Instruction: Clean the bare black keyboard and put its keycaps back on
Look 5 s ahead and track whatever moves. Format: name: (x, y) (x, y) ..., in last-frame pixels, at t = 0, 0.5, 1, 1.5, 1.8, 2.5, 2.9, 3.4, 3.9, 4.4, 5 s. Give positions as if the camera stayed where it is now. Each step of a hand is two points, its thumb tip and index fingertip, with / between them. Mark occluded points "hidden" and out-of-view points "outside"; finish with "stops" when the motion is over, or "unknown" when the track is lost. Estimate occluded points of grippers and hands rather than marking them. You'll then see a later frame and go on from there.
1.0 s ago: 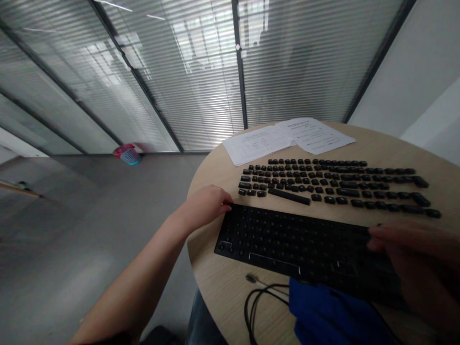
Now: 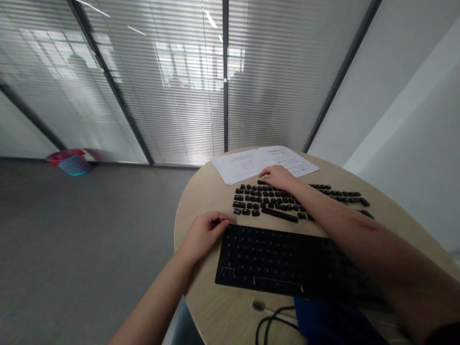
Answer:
small black keycap: (260, 181) (258, 179) (245, 225) (242, 229) stops
small black keycap: (265, 183) (265, 183) (265, 183) (265, 183) (265, 183) (265, 183) (263, 182) (264, 180) (252, 226) (250, 226) (247, 227)
right hand: (264, 178)/(260, 178) (260, 182)/(258, 180) (246, 231)/(246, 227) (248, 231)/(244, 232) (247, 231)/(245, 235) (277, 179)/(273, 178) (267, 182)/(265, 182) (267, 184)/(264, 182) (255, 230)/(252, 227) (254, 230)/(250, 228) (253, 232)/(248, 233)

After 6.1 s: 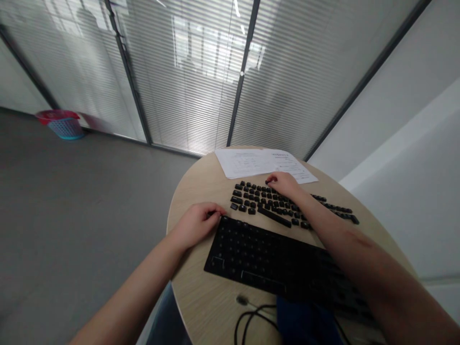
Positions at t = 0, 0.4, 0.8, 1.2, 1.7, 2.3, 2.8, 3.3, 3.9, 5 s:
small black keycap: (267, 182) (260, 224) (251, 226) (250, 226) (254, 224) stops
small black keycap: (274, 186) (274, 186) (274, 186) (274, 186) (274, 186) (274, 184) (274, 193) (256, 228) (258, 229) (261, 225)
left hand: (219, 214)/(227, 217) (220, 215)/(227, 217) (220, 216)/(227, 219) (220, 216)/(228, 217) (221, 216)/(226, 217) (221, 215)/(225, 217) (222, 216)/(226, 217) (214, 230)/(217, 220) (217, 233)/(221, 233) (216, 231)/(214, 224)
right hand: (271, 183)/(268, 183) (264, 226)/(261, 223) (257, 231)/(252, 227) (257, 231)/(251, 231) (295, 208)/(288, 204) (277, 185)/(274, 183) (275, 198)/(273, 195) (261, 233)/(257, 231) (262, 235)/(256, 236) (430, 276)/(418, 268)

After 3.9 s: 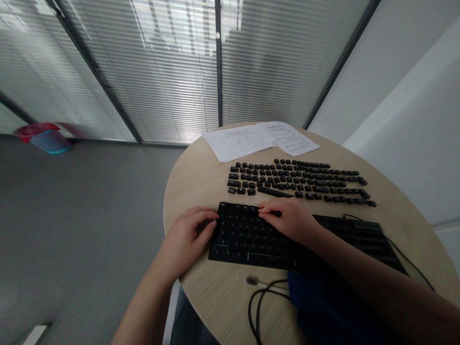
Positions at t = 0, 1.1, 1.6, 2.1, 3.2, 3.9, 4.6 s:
black keycap puller: hidden (394, 294) (394, 294) (394, 294) (413, 303) hidden hidden
left hand: (214, 222)/(219, 221) (213, 219)/(213, 212) (218, 219)/(216, 216) (217, 221)/(217, 215) (217, 220)/(217, 213) (216, 221)/(217, 216) (215, 222)/(217, 217)
right hand: (263, 214)/(258, 217) (457, 232)/(442, 225) (399, 295)/(378, 282) (410, 295)/(395, 289) (407, 301)/(394, 297) (320, 300)/(296, 283) (276, 161)/(271, 159)

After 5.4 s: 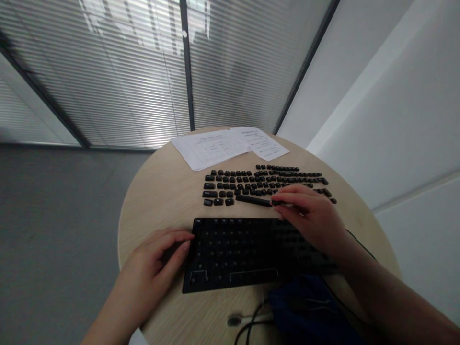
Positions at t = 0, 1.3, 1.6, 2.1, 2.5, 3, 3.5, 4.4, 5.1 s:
small black keycap: (274, 202) (252, 220) stops
small black keycap: (258, 167) (258, 167) (258, 167) (258, 167) (258, 167) (256, 167) (268, 215) (257, 220) (258, 221)
right hand: (278, 207)/(269, 203) (256, 223)/(247, 220) (255, 224)/(246, 224) (256, 223)/(247, 220) (278, 164)/(273, 162) (258, 167)/(253, 166) (269, 219)/(266, 216) (260, 224)/(254, 226) (259, 224)/(253, 218)

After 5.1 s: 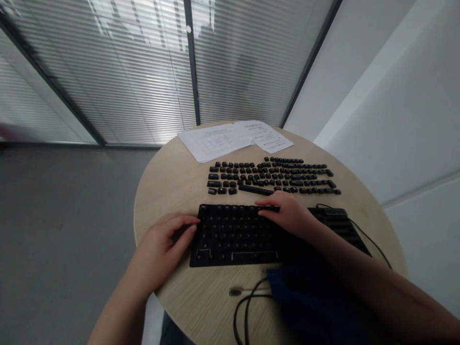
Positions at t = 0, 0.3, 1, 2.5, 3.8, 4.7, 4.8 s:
small black keycap: (267, 159) (267, 159) (265, 156) (268, 202) (267, 209) stops
right hand: (261, 212)/(254, 206) (286, 179)/(279, 177) (268, 158)/(265, 158) (272, 204)/(261, 199) (268, 209)/(255, 194) (274, 154)/(270, 153) (273, 156)/(269, 155)

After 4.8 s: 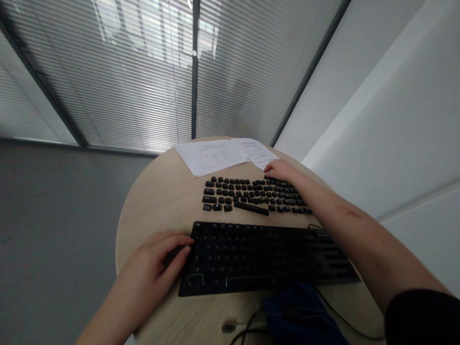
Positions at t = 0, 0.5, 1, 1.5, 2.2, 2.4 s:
small black keycap: (267, 175) (268, 171) (272, 224) (272, 227) (269, 228) (268, 228)
right hand: (268, 175)/(264, 173) (270, 175)/(266, 170) (276, 227)/(266, 218) (273, 230)/(260, 207) (274, 232)/(268, 233) (272, 231)/(264, 233)

